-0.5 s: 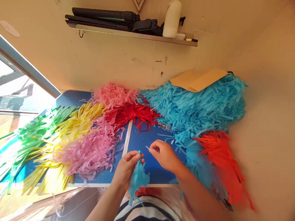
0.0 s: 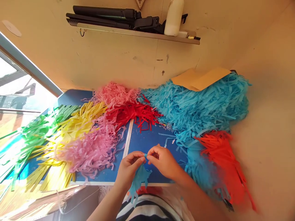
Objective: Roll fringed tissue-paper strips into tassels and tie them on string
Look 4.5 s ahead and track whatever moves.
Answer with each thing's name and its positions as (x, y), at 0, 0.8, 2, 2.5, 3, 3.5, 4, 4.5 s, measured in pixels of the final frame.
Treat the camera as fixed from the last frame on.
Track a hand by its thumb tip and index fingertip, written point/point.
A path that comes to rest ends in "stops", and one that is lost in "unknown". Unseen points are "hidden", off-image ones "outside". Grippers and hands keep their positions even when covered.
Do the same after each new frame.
blue tissue-paper tassel: (140, 178) (132, 186) hidden hidden hidden hidden hidden hidden
white string: (147, 157) (181, 167) hidden hidden hidden hidden hidden hidden
left hand: (145, 158)/(143, 157) (153, 204)/(151, 206) (134, 117)/(133, 115) (135, 112)/(135, 115) (136, 110)/(135, 112) (135, 108)/(135, 109) stops
right hand: (148, 157)/(148, 159) (211, 115)/(205, 115) (143, 111)/(141, 110) (144, 109)/(142, 106) (140, 113)/(138, 111) (139, 114)/(138, 111) (139, 111)/(139, 113) (138, 115)/(138, 114)

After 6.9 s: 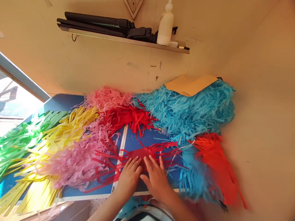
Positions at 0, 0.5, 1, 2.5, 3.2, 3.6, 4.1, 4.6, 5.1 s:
red fringed tissue-paper strip: (142, 157) (143, 159) (142, 156) (144, 152) (143, 150) stops
left hand: (139, 170)/(143, 167) (138, 169)/(140, 170) (134, 155)/(134, 157) (136, 156)/(139, 155) (136, 149)/(134, 153) (136, 149)/(133, 155) (136, 151)/(139, 152) (138, 151)/(139, 151) (133, 152)/(135, 154)
right hand: (144, 174)/(145, 158) (150, 170)/(146, 166) (151, 151)/(151, 154) (154, 157)/(148, 153) (149, 149)/(152, 151) (150, 148)/(152, 151) (149, 149)/(149, 150) (146, 148)/(147, 150) (150, 150)/(150, 152)

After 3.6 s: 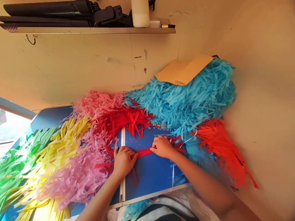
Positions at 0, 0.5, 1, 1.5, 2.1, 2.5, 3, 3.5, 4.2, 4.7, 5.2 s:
left hand: (136, 153)/(135, 159) (137, 155)/(140, 155) (140, 154)/(141, 154) (135, 157)/(137, 158) (135, 155)/(134, 158) (136, 153)/(136, 155) (143, 155)/(144, 154) (142, 153)/(143, 154) (136, 153)/(136, 155) (141, 155)/(146, 153) (143, 151)/(144, 153)
right hand: (152, 148)/(155, 150) (151, 149)/(151, 150) (147, 149)/(149, 150) (151, 150)/(152, 151) (154, 148)/(156, 150) (154, 148)/(153, 149) (147, 151)/(149, 152) (147, 150)/(147, 151) (155, 146)/(156, 148) (151, 148)/(150, 148) (144, 149)/(146, 150)

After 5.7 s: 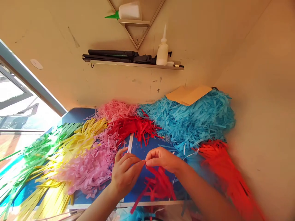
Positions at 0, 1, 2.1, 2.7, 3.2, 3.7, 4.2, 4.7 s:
red fringed tissue-paper strip: (152, 175) (120, 179) (110, 191) (117, 196) (140, 188) (138, 182) (145, 181) (145, 182)
left hand: (140, 161)/(145, 162) (121, 173)/(122, 172) (115, 174)/(115, 173) (120, 164)/(122, 169) (147, 168)/(149, 170) (151, 174)/(153, 176) (152, 177)/(149, 182) (152, 176)/(153, 182)
right hand: (145, 162)/(146, 164) (122, 170)/(123, 171) (118, 166)/(117, 168) (134, 146)/(130, 147) (153, 166)/(153, 162) (156, 172)/(155, 171) (155, 176)/(155, 174) (157, 176)/(155, 177)

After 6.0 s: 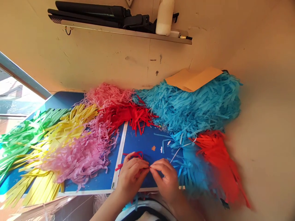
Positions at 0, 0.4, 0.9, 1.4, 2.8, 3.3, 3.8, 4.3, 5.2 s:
white string: (177, 152) (177, 152) (173, 156) (163, 154) hidden hidden hidden hidden (182, 185)
red fringed tissue-paper strip: (135, 161) (144, 174) (142, 179) (140, 183) (132, 199) stops
left hand: (147, 167)/(148, 169) (146, 169)/(147, 172) (145, 172)/(145, 170) (142, 165)/(138, 163) (88, 162)/(92, 155) (88, 168)/(89, 161) (79, 167)/(83, 170) (83, 159)/(83, 164) (83, 164)/(82, 168)
right hand: (153, 167)/(149, 169) (162, 157)/(160, 153) (187, 131)/(186, 134) (153, 164)/(151, 170) unknown

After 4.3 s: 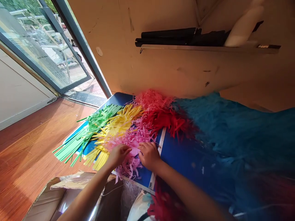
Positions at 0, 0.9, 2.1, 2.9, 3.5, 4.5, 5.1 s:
light pink fringed tissue-paper strip: (134, 151) (135, 151) (133, 149) (158, 145) (192, 152) (185, 166) (181, 163)
bunch of light pink fringed tissue paper: (129, 146) (129, 146) (130, 146) (122, 135) (107, 137) (139, 149) (139, 149)
left hand: (131, 148)/(130, 152) (130, 152)/(129, 155) (131, 145)/(131, 141) (104, 122)/(100, 124) (97, 112)/(96, 115) (179, 169)/(184, 172) (164, 167)/(171, 159)
right hand: (139, 152)/(136, 148) (140, 157)/(138, 155) (135, 155)/(135, 151) (177, 151)/(175, 152) (210, 162)/(208, 163) (202, 179)/(198, 165) (197, 170)/(191, 168)

